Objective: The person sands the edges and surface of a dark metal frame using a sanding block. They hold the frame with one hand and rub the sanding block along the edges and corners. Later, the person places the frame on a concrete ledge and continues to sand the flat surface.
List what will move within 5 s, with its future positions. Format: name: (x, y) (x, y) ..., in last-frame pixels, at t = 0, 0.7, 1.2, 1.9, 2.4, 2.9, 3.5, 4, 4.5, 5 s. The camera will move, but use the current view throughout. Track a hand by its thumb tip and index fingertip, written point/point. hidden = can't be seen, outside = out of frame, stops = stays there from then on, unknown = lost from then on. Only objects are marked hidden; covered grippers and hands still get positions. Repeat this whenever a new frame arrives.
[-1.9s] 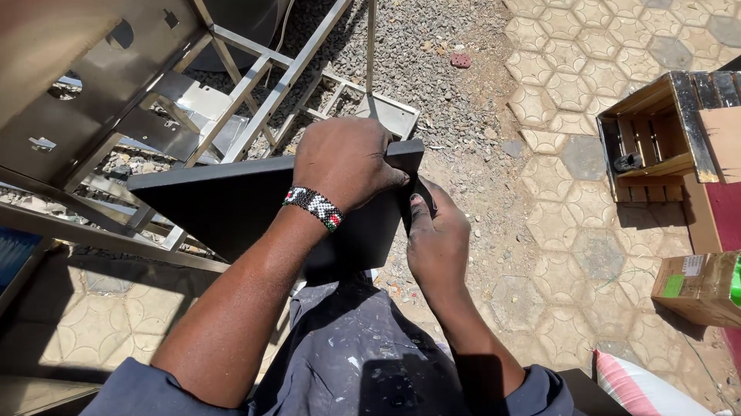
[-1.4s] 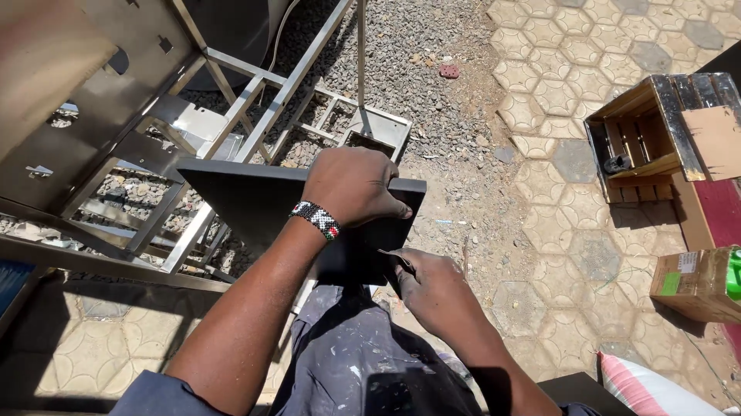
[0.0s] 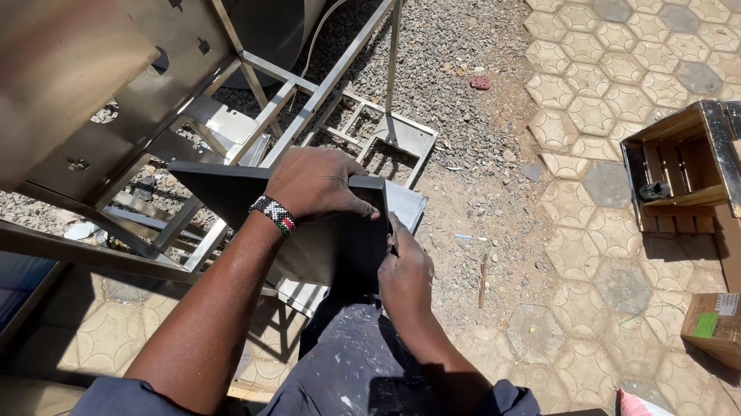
dark rectangular metal panel: (303, 229) (301, 232) (300, 234) (302, 238) (306, 232) (308, 232) (307, 243) (312, 243) (316, 237) (317, 236)
dark folded sandpaper sheet: (393, 237) (393, 209) (396, 214) (396, 238) (394, 238) (405, 247) (418, 229) (421, 235) (421, 241) (418, 249)
left hand: (380, 210)/(365, 184) (383, 215)/(370, 187) (386, 213)/(372, 187) (377, 219)/(366, 195) (377, 217)/(368, 189) (385, 220)/(372, 195) (396, 228)/(378, 204) (395, 227)/(381, 206) (397, 223)/(383, 201) (396, 214)/(381, 195)
right hand: (398, 242)/(391, 220) (401, 228)/(391, 195) (399, 222)/(395, 191) (403, 262)/(393, 229) (401, 270)/(395, 232) (401, 249)/(397, 236) (415, 222)/(410, 207) (421, 228)/(411, 223) (421, 237)/(407, 231) (418, 236)/(408, 226)

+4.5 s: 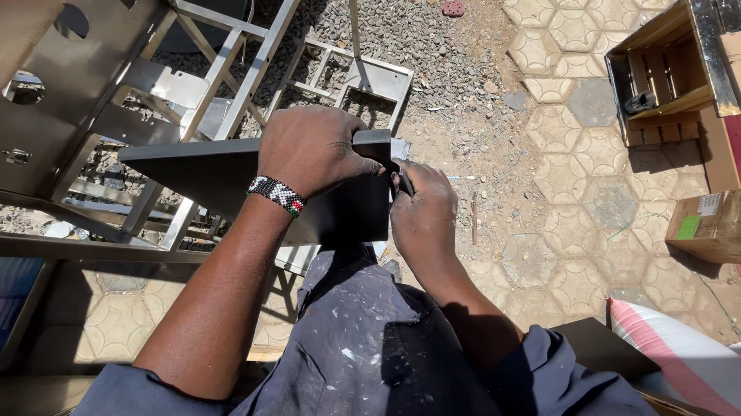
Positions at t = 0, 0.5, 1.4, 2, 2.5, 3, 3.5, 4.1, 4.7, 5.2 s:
dark rectangular metal panel: (292, 191) (293, 188) (270, 189) (271, 188) (275, 186) (268, 188) (303, 219) (343, 245) (357, 236) (369, 233)
dark folded sandpaper sheet: (403, 178) (401, 186) (378, 177) (372, 156) (376, 172) (360, 157) (407, 210) (381, 227) (385, 219) (429, 178)
left hand: (376, 163)/(359, 142) (374, 154)/(355, 135) (360, 153)/(335, 133) (361, 153)/(329, 137) (359, 148)/(332, 130) (345, 145)/(319, 123) (274, 214)/(250, 200) (259, 271)/(239, 232) (319, 235)/(299, 230) (354, 221)/(346, 231)
right hand: (402, 174)/(387, 169) (399, 173)/(387, 163) (375, 175)/(362, 162) (371, 155)/(356, 148) (375, 177)/(370, 160) (354, 159)/(348, 150) (412, 218)/(397, 216) (392, 214)/(384, 216) (401, 212)/(390, 208) (436, 198)/(412, 178)

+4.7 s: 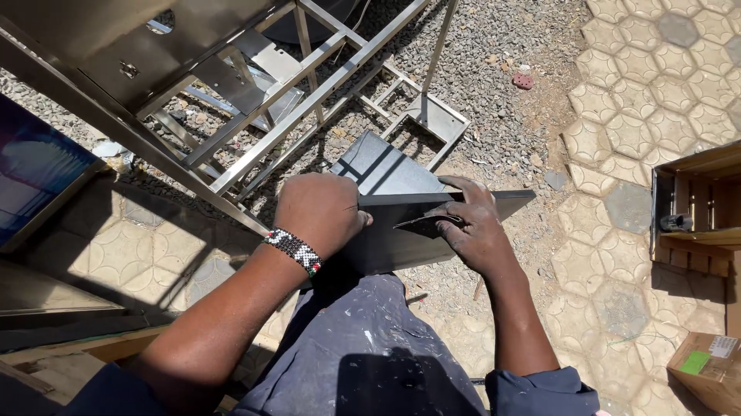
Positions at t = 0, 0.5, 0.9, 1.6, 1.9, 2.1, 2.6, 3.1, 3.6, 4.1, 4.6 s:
dark rectangular metal panel: (394, 229) (407, 229) (396, 243) (390, 245) (400, 247) (409, 249) (412, 250) (417, 249) (420, 254) (421, 249) (396, 240)
dark folded sandpaper sheet: (423, 223) (475, 200) (454, 222) (455, 225) (458, 231) (486, 232) (501, 240) (504, 240) (512, 241) (500, 238) (451, 238)
left hand: (363, 215)/(346, 205) (398, 213)/(387, 220) (405, 232)/(396, 238) (402, 230)/(394, 238) (405, 231)/(397, 240) (414, 237)/(407, 248) (409, 237)/(403, 244) (408, 239)/(403, 244) (404, 244)/(399, 247) (396, 239)/(390, 239) (355, 208)/(334, 205)
right hand: (439, 222)/(430, 216) (475, 220)/(460, 195) (451, 255)/(428, 222) (443, 249)/(420, 221) (443, 256)/(421, 231) (474, 243)/(452, 224) (482, 256)/(469, 228) (485, 252)/(471, 229) (505, 254)/(487, 231) (490, 252)/(476, 224) (464, 243)/(462, 236)

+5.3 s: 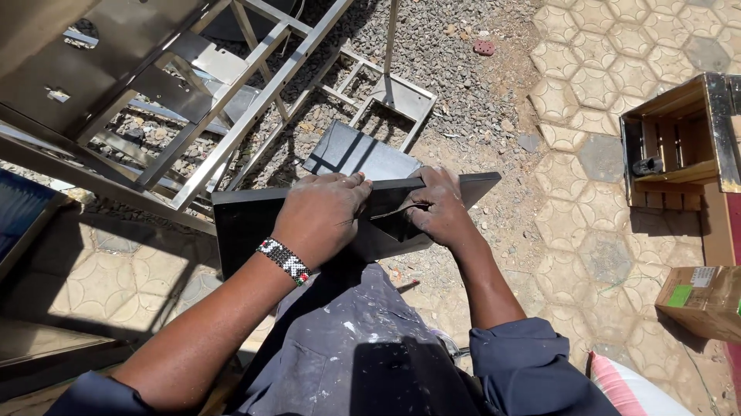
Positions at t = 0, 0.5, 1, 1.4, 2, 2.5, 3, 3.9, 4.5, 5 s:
dark rectangular metal panel: (347, 222) (355, 227) (335, 230) (324, 243) (336, 243) (334, 243) (338, 242) (330, 244) stops
dark folded sandpaper sheet: (397, 220) (396, 232) (434, 226) (445, 213) (450, 188) (464, 206) (460, 198) (416, 208) (413, 204) (423, 207)
left hand: (353, 207)/(369, 187) (377, 207)/(364, 202) (356, 217)/(340, 209) (357, 212)/(348, 216) (376, 207)/(374, 215) (376, 212)/(377, 222) (382, 214)/(381, 221) (373, 210)/(375, 221) (365, 211)/(366, 222) (365, 209)/(368, 220)
right hand: (405, 214)/(408, 211) (401, 232)/(401, 229) (449, 225)/(439, 220) (453, 207)/(453, 200) (456, 200)/(453, 178) (454, 218)/(435, 198) (457, 213)/(438, 192) (410, 236)/(385, 213) (412, 230)/(387, 203) (420, 239)/(392, 209)

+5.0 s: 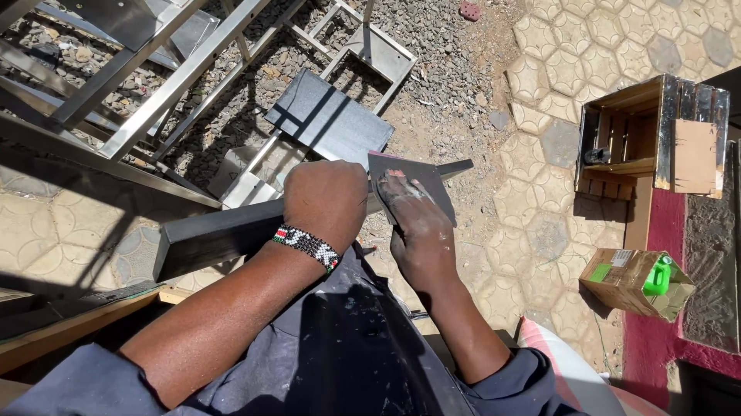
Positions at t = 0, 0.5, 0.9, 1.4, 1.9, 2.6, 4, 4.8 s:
dark rectangular metal panel: (307, 215) (305, 211) (306, 207) (299, 200) (280, 197) (267, 234) (288, 235) (284, 236)
dark folded sandpaper sheet: (411, 187) (417, 224) (422, 207) (403, 199) (376, 201) (373, 231) (472, 184) (454, 192)
left hand: (348, 184)/(350, 195) (331, 184)/(324, 187) (337, 187)/(334, 179) (350, 202)/(355, 152) (355, 170)/(328, 148) (362, 193)/(330, 190) (382, 194)/(377, 205) (387, 201)/(378, 213)
right hand: (404, 220)/(379, 187) (427, 228)/(415, 221) (434, 207)/(423, 206) (416, 197)/(410, 187) (394, 200)/(385, 193) (376, 232)/(373, 227) (471, 212)/(457, 181) (457, 224)/(432, 188)

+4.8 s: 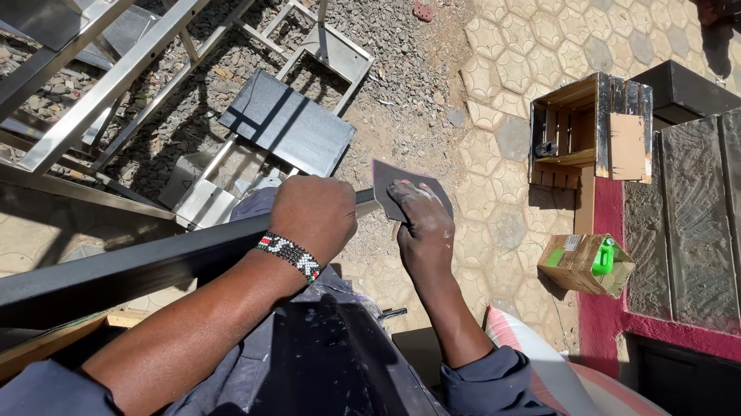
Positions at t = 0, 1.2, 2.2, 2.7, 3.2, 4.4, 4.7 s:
dark folded sandpaper sheet: (410, 191) (389, 190) (409, 207) (396, 206) (459, 191) (430, 195) (441, 195)
left hand: (343, 203)/(335, 215) (335, 203)/(329, 215) (342, 217)/(337, 224) stops
right hand: (414, 221)/(387, 187) (390, 208)/(378, 195) (402, 226)/(392, 210) (395, 222)/(390, 204) (466, 209)/(459, 186) (435, 217)/(417, 196) (446, 215)/(431, 194)

